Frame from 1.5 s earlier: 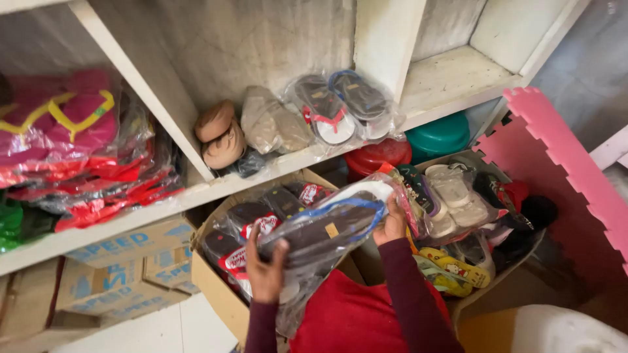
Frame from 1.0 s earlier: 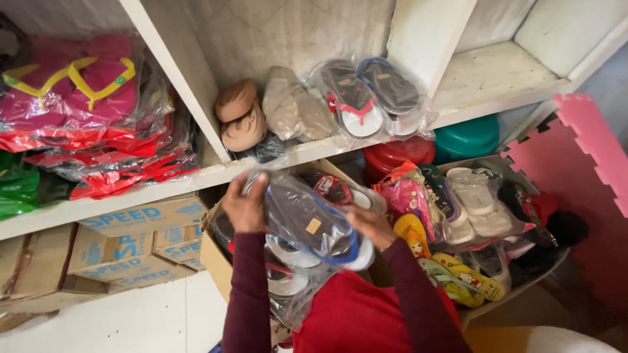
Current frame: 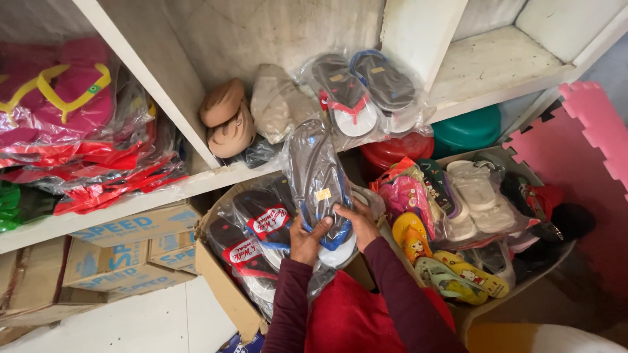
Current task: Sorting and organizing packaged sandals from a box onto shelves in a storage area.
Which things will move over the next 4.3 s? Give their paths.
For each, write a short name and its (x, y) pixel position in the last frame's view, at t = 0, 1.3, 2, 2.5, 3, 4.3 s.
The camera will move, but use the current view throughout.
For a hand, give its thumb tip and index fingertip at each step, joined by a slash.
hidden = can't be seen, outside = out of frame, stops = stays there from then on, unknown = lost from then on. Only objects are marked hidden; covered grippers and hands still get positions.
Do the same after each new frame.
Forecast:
bagged black sandals with blue straps: (320, 191) (323, 131) (395, 54) (389, 62) (387, 64) (381, 72)
left hand: (330, 220)/(322, 203) (325, 170)/(315, 154) (350, 136)/(349, 124) (346, 134)/(338, 110) (364, 131)/(337, 97) (266, 245)/(257, 231)
right hand: (337, 206)/(334, 194) (347, 194)/(344, 179) (416, 85)/(411, 83) (418, 77)/(416, 88) (421, 82)/(423, 88) (322, 221)/(321, 204)

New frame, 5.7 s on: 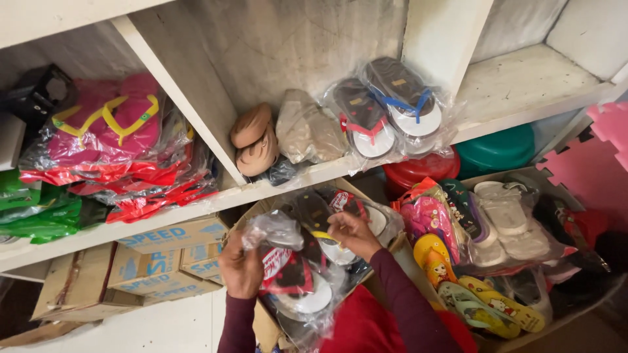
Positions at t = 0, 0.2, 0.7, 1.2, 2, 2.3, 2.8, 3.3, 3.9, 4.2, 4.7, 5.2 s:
bagged black sandals with blue straps: (273, 233) (281, 232) (345, 214) (350, 220) (347, 222) (347, 222) (345, 198) (379, 96) (400, 83) (407, 84) stops
bagged black sandals with yellow straps: (320, 222) (320, 222) (320, 222) (320, 222) (320, 222) (320, 222) (320, 222) (320, 222) (320, 222) (320, 222) (311, 222) (308, 239)
left hand: (262, 237)/(263, 229) (254, 224)/(254, 211) (325, 202)/(315, 182) (333, 238)/(334, 234) (331, 242)/(333, 236) (331, 244)/(332, 236) (345, 238)/(322, 221) (367, 113)/(356, 97) (407, 78)/(382, 76) (362, 151)/(354, 131) (320, 254)/(311, 233) (296, 235)/(282, 231)
right hand: (330, 233)/(329, 222) (319, 269)/(315, 218) (355, 217)/(342, 211) (374, 206)/(356, 202) (369, 207)/(355, 201) (368, 207)/(354, 201) (355, 218)/(359, 198) (369, 212)/(355, 191) (377, 212)/(382, 203) (354, 255)/(354, 232) (340, 249)/(348, 222) (364, 243)/(351, 217)

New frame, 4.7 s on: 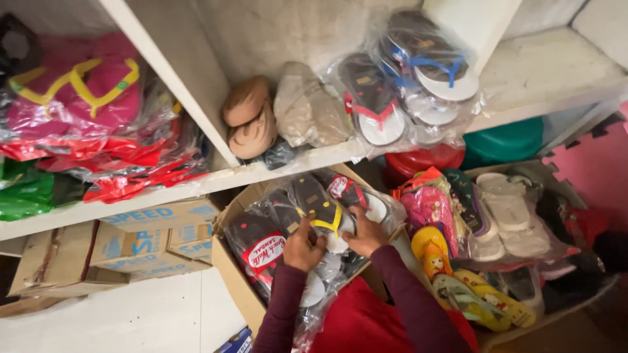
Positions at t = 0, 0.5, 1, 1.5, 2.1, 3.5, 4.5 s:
bagged black sandals with yellow straps: (322, 210) (327, 224) (310, 230) (312, 226) (314, 224) (379, 83) (377, 85)
left hand: (321, 238)/(313, 216) (296, 217)/(282, 211) (291, 223)/(271, 204) (304, 238)/(286, 200) (311, 240)/(294, 205) (375, 79)/(354, 85) (293, 291)/(293, 273)
right hand: (342, 233)/(352, 207) (370, 231)/(358, 202) (332, 250)/(328, 221) (341, 244)/(327, 222) (327, 229)/(326, 212) (396, 187)/(379, 181) (368, 200)/(363, 197)

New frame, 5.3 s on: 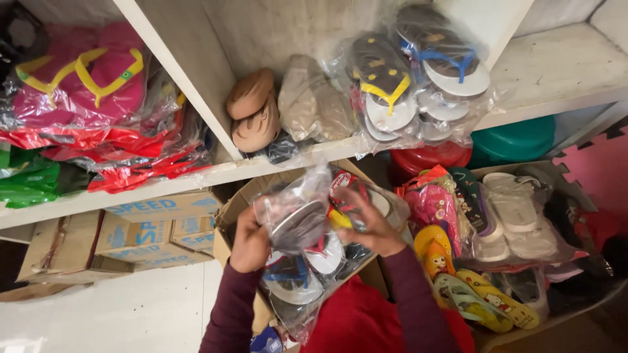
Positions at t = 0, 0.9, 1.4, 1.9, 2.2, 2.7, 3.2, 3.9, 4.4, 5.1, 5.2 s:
bagged black sandals with red straps: (294, 216) (345, 204) (343, 203) (345, 204) (342, 204) (346, 145) (398, 51) (391, 68) stops
bagged black sandals with red straps: (326, 251) (326, 251) (326, 251) (326, 251) (326, 251) (326, 251) (326, 251) (326, 251) (305, 228) (283, 218) (253, 211)
left hand: (277, 220)/(290, 205) (330, 210)/(321, 186) (331, 212)/(319, 188) (333, 214)/(318, 189) (351, 225)/(316, 194) (342, 164)/(318, 137) (386, 36)/(382, 29) (370, 75)/(335, 69) (305, 240)/(310, 224) (286, 230)/(285, 228) (251, 229)/(248, 220)
right hand: (340, 235)/(339, 190) (367, 191)/(357, 177) (367, 189)/(355, 181) (370, 186)/(354, 182) (372, 186)/(360, 182) (364, 196)/(371, 162) (387, 186)/(384, 172) (381, 195)/(378, 187) (359, 201)/(357, 196) stops

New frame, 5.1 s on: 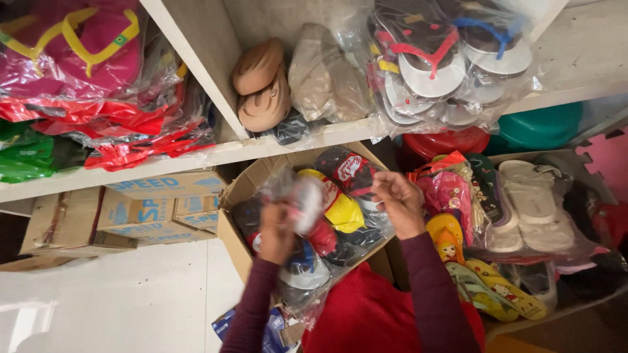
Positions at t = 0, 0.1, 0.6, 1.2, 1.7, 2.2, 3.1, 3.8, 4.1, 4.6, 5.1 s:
bagged black sandals with red straps: (292, 201) (262, 192) (257, 230) (305, 228) (330, 193) (333, 194) (337, 191) (378, 197) (406, 204) (406, 206) (426, 218)
left hand: (295, 213)/(294, 211) (258, 211)/(255, 201) (254, 248)/(246, 243) (268, 206)/(275, 192) (327, 223)/(330, 199) (337, 240)/(335, 202) (339, 243)/(342, 207) (349, 266)/(361, 215) (375, 257)/(360, 233) (378, 263)/(344, 223) (368, 270)/(358, 244)
right hand: (377, 183)/(376, 179) (373, 185)/(374, 179) (340, 211)/(349, 194) (324, 234)/(310, 216) (344, 191)/(338, 186) (363, 180)/(343, 175) (369, 178)/(350, 173) (399, 181)/(369, 168) (417, 185)/(381, 162) (408, 179)/(371, 162) (438, 192)/(418, 168)

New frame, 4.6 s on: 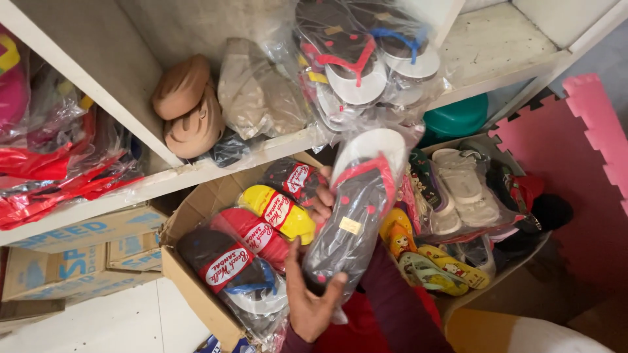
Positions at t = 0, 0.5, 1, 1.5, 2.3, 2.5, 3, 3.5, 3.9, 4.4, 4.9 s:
bagged black sandals with red straps: (355, 214) (372, 222) (355, 234) (290, 223) (284, 225) (284, 225) (285, 228) (306, 190) (305, 192) (256, 218) (269, 241)
left hand: (340, 272)/(301, 239) (332, 281)/(318, 257) (280, 255)/(271, 238) (239, 167)/(228, 158) (230, 163)/(233, 159) (231, 163)/(233, 159) (231, 161)/(236, 157) (269, 215)/(293, 208) (298, 279)/(293, 237) (154, 234)/(165, 239) (237, 183)/(239, 176)
right hand: (355, 185)/(319, 174) (384, 194)/(362, 174) (382, 179)/(353, 186) (325, 243)/(308, 206) (311, 244)/(300, 211) (310, 244)/(298, 211) (310, 246)/(294, 212) (321, 213)/(310, 184) (322, 203)/(314, 189) (338, 184)/(321, 177) (286, 263)/(278, 226)

